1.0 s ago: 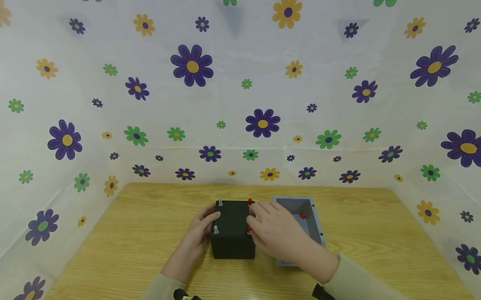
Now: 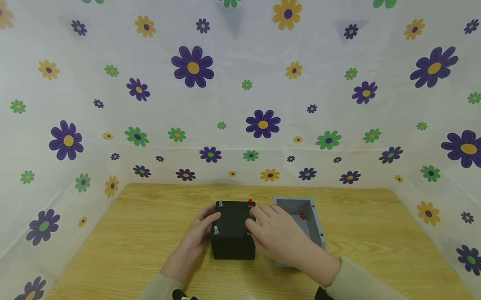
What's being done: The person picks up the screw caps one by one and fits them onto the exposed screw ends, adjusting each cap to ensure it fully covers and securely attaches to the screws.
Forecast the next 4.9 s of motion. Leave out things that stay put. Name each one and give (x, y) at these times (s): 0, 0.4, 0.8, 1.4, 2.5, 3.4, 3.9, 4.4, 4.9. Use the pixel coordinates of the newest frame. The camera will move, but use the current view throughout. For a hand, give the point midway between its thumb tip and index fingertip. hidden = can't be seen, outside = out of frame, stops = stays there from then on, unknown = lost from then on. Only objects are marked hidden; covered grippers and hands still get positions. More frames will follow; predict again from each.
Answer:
right hand: (243, 225) (245, 224) (250, 223) (256, 223) (267, 216) (271, 218) (274, 219) stops

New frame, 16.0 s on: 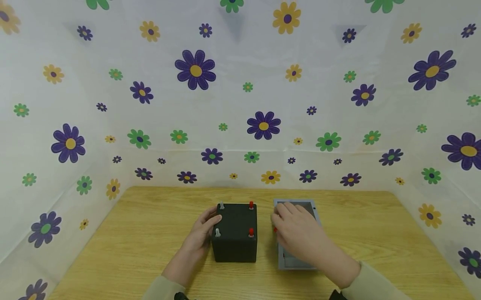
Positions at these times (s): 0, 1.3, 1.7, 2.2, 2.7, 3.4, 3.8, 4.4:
red screw cap: (275, 230) (264, 229) (259, 231) (254, 231) (251, 231) (245, 231) (238, 227) (234, 223)
right hand: (267, 220) (257, 220) (253, 222) (248, 222) (245, 223) (240, 223) (233, 218) (230, 215)

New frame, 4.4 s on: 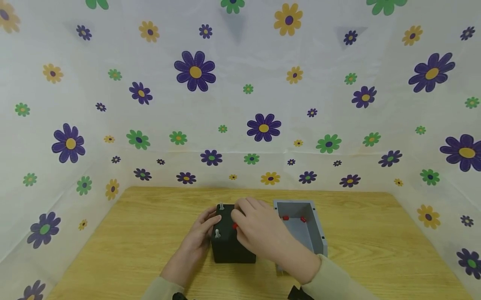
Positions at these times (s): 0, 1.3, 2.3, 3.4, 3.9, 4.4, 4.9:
red screw cap: (234, 226) (228, 225) (218, 230) stops
right hand: (230, 218) (222, 216) (213, 219) (210, 220) (213, 223) (215, 224) (217, 226)

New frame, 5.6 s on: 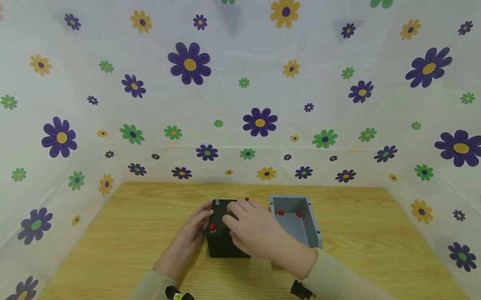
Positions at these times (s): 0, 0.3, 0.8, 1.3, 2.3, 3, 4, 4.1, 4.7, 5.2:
right hand: (222, 221) (225, 219) (230, 218) (234, 215) (245, 210) (254, 208) (260, 211) (261, 211) (265, 213) (268, 214)

